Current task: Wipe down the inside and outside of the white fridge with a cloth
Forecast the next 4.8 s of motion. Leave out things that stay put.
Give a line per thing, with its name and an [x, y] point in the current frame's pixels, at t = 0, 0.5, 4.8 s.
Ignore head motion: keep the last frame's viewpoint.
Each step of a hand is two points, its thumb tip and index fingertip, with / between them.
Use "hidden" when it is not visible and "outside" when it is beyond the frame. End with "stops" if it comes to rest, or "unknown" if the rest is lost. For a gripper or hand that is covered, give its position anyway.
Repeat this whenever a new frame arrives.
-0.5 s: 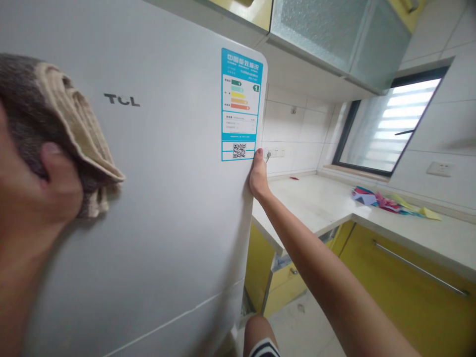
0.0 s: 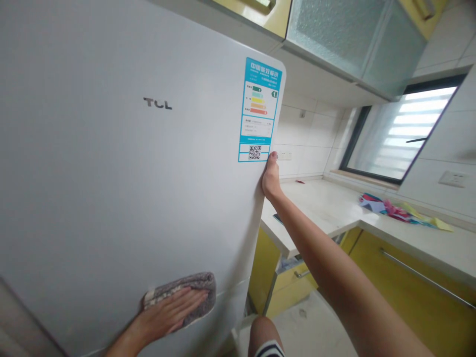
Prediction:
gray-brown cleaning cloth: [182, 300] [104, 175] [256, 203]
left hand: [191, 311]/[205, 295] [172, 210]/[157, 176] [268, 218]/[278, 202]

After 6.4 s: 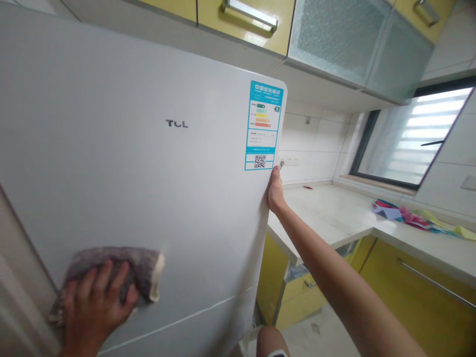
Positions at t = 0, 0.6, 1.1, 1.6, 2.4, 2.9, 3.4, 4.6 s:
gray-brown cleaning cloth: [110, 282] [149, 312] [172, 187] [155, 71] [247, 229] [253, 111] [247, 249] [149, 181]
left hand: [128, 288]/[127, 269] [159, 328]/[176, 312] [187, 201]/[193, 173] [208, 118]/[209, 72] [248, 241]/[266, 230] [271, 132]/[285, 107] [257, 259]/[267, 241] [181, 190]/[157, 153]
right hand: [276, 165]/[260, 161] [276, 165]/[260, 162] [276, 165]/[260, 163] [276, 165]/[260, 162] [288, 164]/[258, 172] [276, 164]/[262, 163] [282, 162]/[257, 170] [282, 165]/[261, 166]

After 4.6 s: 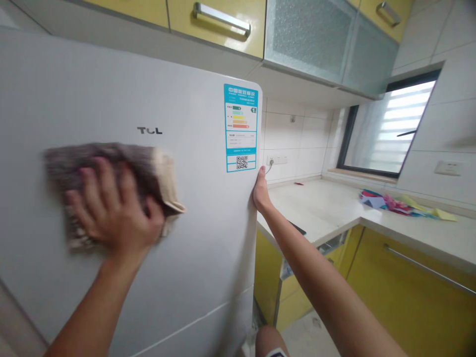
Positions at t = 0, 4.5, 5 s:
gray-brown cleaning cloth: [115, 193] [160, 283] [172, 319]
left hand: [155, 199]/[122, 163] [190, 281]/[172, 273] [183, 339]/[196, 328]

